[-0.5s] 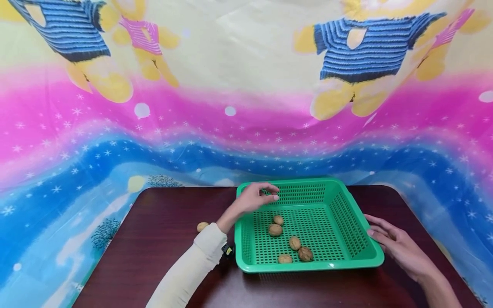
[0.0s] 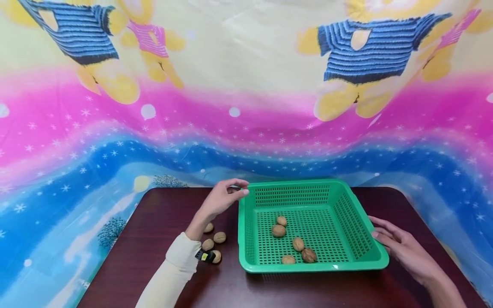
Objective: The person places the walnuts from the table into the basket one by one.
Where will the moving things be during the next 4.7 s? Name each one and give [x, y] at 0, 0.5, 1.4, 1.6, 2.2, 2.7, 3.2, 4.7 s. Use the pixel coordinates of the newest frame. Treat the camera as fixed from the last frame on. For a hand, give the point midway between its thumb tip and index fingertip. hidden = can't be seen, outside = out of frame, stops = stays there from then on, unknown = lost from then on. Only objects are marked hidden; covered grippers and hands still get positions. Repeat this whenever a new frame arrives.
light brown walnut: [208, 228] [208, 228] [208, 228] [207, 227] [207, 225] [211, 215] [231, 197] [282, 199]
left hand: [251, 189] [220, 202] [207, 223] [208, 225] [209, 225] [212, 214] [234, 196] [286, 198]

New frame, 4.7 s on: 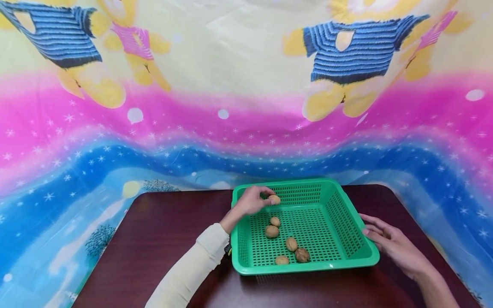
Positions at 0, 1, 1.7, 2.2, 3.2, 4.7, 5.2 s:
light brown walnut: [274, 199] [276, 211] stops
light brown walnut: [212, 240] [212, 240] [212, 240] [212, 240] [213, 240] [214, 219] [241, 198]
left hand: [278, 198] [278, 202] [240, 194] [215, 211] [215, 234] [218, 219] [245, 198]

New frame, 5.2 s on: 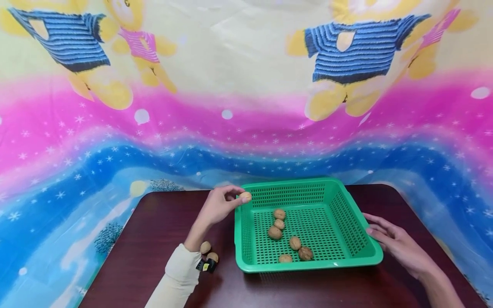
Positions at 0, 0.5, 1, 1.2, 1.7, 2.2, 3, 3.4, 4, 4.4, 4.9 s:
light brown walnut: [245, 197] [272, 205] [286, 214] [288, 219] [287, 224] [288, 232] stops
left hand: [250, 197] [277, 206] [292, 217] [293, 221] [292, 225] [291, 222] [257, 197] [233, 207] [208, 234] [208, 242] [209, 246]

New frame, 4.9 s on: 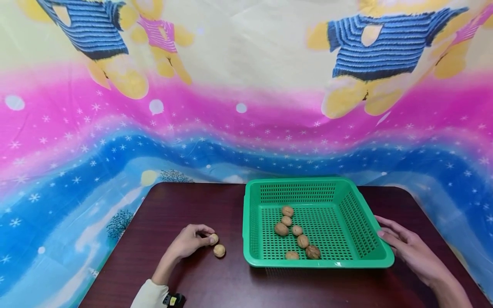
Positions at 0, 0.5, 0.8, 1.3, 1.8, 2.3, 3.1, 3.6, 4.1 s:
light brown walnut: [213, 239] [213, 230] [223, 216] [260, 203] [290, 218] [296, 231] [288, 242] stops
left hand: [217, 239] [217, 228] [227, 215] [265, 203] [297, 217] [302, 232] [301, 235] [300, 226] [265, 206]

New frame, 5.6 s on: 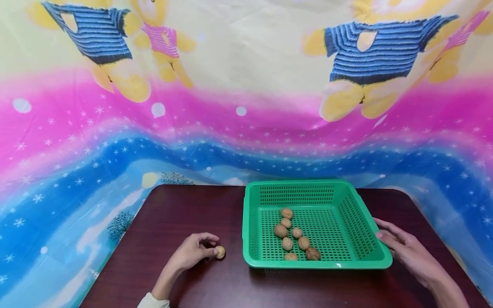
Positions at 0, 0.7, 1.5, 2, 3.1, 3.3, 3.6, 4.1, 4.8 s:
light brown walnut: [220, 252] [221, 252] [219, 236] [232, 209] [273, 191] [277, 192] [278, 194] [279, 202] [257, 224]
left hand: [221, 248] [224, 252] [222, 234] [234, 209] [278, 191] [282, 192] stops

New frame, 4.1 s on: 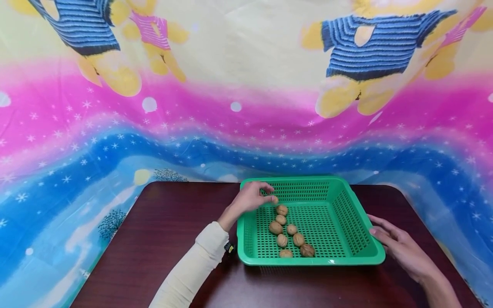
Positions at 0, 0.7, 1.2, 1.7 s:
light brown walnut: [274, 201] [252, 224] stops
green plastic basket: [307, 222] [307, 222] [300, 226] [290, 229]
left hand: [279, 195] [276, 192] [244, 182] [208, 196]

